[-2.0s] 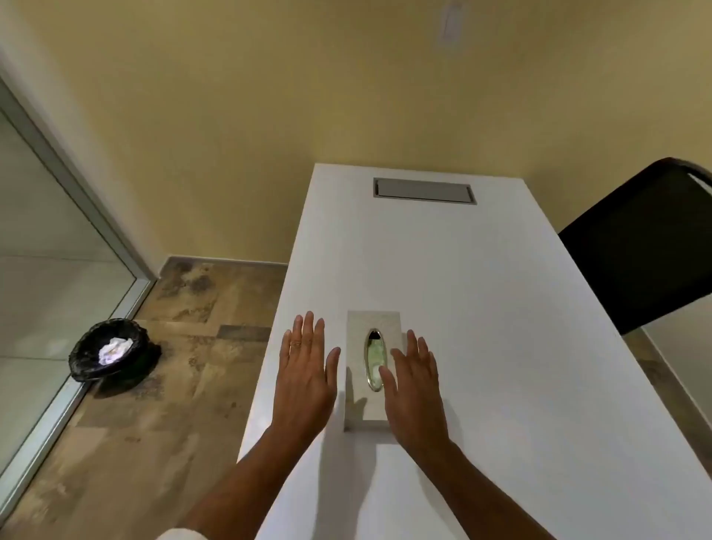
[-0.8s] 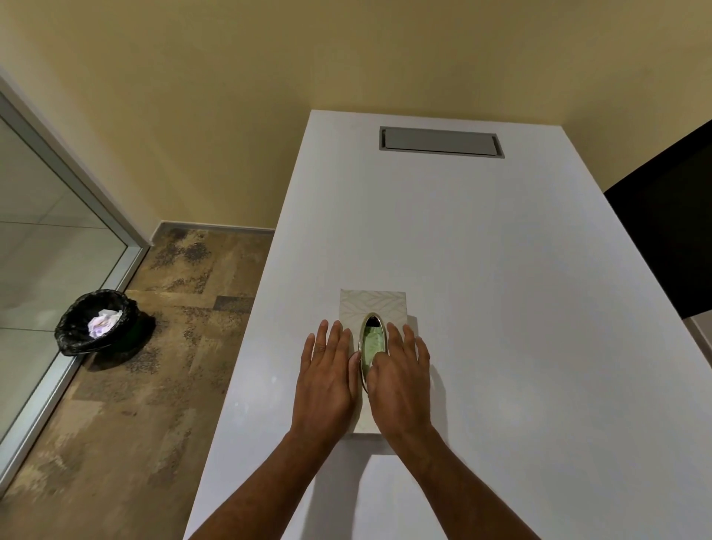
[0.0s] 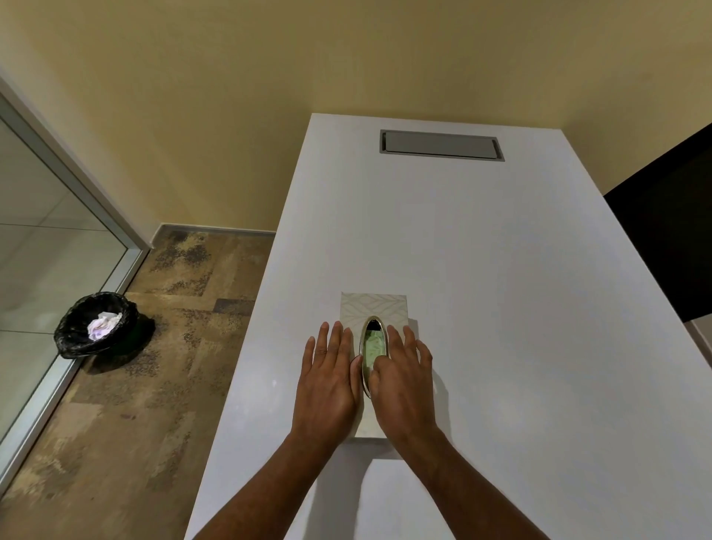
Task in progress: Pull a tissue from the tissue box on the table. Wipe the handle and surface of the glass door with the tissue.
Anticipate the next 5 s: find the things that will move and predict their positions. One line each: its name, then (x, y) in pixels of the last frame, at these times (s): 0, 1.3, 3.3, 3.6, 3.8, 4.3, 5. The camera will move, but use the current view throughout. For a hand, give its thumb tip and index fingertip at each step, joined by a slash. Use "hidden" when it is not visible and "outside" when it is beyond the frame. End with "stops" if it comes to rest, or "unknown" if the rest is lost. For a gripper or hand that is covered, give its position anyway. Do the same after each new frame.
white tissue: hidden (378, 363) outside hidden hidden hidden hidden
right hand: (368, 385)/(382, 362) (389, 350)/(390, 355) outside unknown

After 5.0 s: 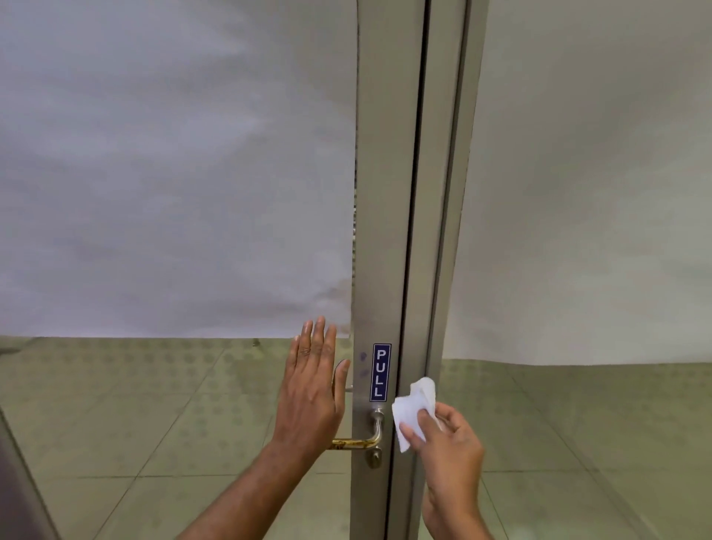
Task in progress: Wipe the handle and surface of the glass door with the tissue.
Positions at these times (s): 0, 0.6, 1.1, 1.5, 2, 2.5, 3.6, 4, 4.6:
white tissue: (414, 411) (415, 357) (377, 339) (367, 349) (362, 391) (363, 365) (360, 385) stops
left hand: (341, 362)/(328, 324) (334, 350)/(323, 314) (333, 342)/(325, 309) (333, 340)/(324, 309) stops
right hand: (421, 414)/(425, 408) (419, 368)/(422, 360) (378, 362)/(379, 336) (351, 382)/(362, 345) (366, 429)/(363, 392) (363, 406)/(361, 364) (369, 414)/(362, 385) (372, 412)/(359, 384) (352, 422)/(363, 389)

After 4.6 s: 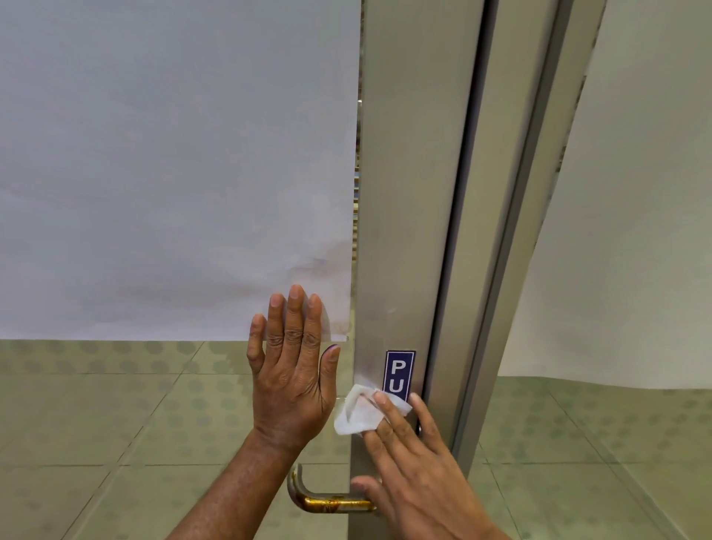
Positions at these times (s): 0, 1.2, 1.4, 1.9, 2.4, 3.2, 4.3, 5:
white tissue: (365, 410) (364, 396) (364, 388) (361, 404) (363, 383) (362, 370) (365, 362) (412, 461)
right hand: (350, 471)/(367, 413) (367, 415)/(374, 396) (354, 401)/(368, 382) (367, 400)/(374, 395) (370, 370)/(380, 387) (377, 359)/(381, 380) (383, 362)/(377, 348) (414, 466)/(416, 464)

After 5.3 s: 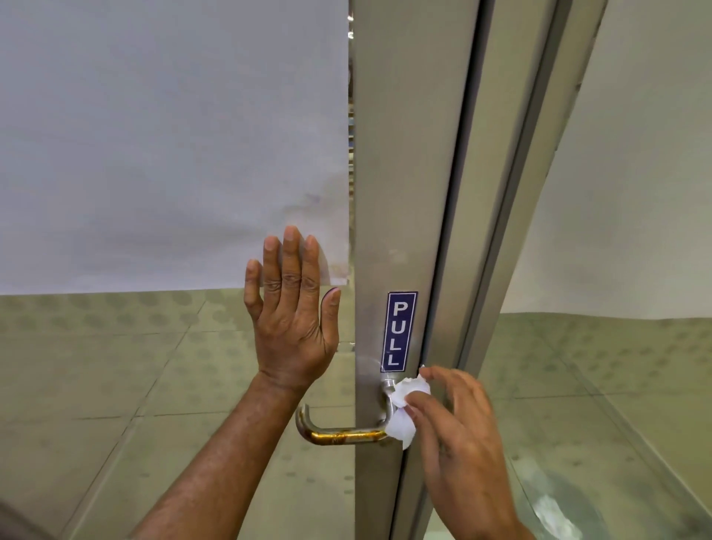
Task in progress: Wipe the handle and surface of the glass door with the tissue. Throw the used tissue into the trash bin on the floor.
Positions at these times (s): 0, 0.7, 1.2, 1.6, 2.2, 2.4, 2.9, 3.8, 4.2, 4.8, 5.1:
white tissue: (406, 406) (390, 429) (354, 428) (307, 414) (316, 431) (324, 438) (362, 434) (392, 496) outside outside hidden
left hand: (325, 284)/(300, 237) (326, 285)/(300, 238) (325, 283)/(298, 237) (323, 285)/(299, 238) (325, 283)/(300, 236) (325, 283)/(300, 236) (323, 283)/(299, 236) (306, 317)/(301, 254) outside/(377, 535) outside outside
right hand: (416, 408)/(407, 397) (408, 437)/(399, 409) (320, 464)/(307, 447) (297, 448)/(288, 440) (306, 458)/(291, 430) (331, 441)/(308, 434) (407, 435)/(367, 419) (404, 513)/(386, 494) outside outside unknown

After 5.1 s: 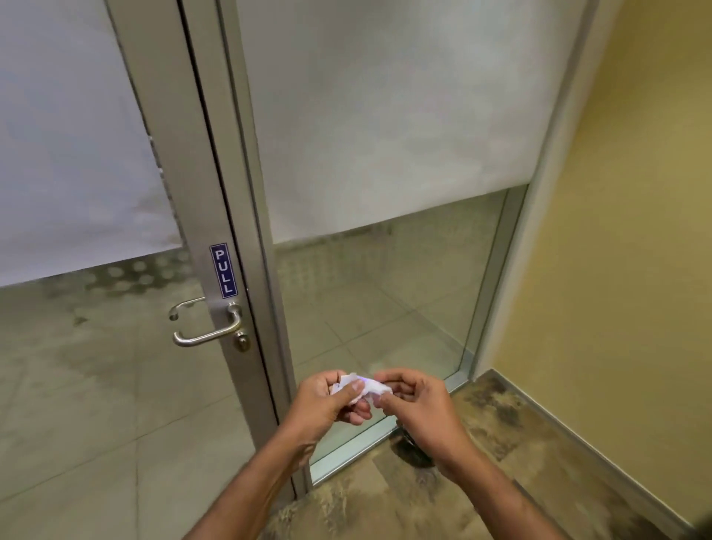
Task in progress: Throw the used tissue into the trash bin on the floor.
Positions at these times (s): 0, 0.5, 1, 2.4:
white tissue: (360, 387) (455, 403) (464, 397) (449, 392)
left hand: (361, 383)/(364, 390) (450, 401)/(459, 405) (458, 395)/(461, 398) (427, 392)/(427, 391)
right hand: (375, 399)/(373, 383) (473, 406)/(472, 402) (479, 402)/(480, 395) (461, 395)/(458, 392)

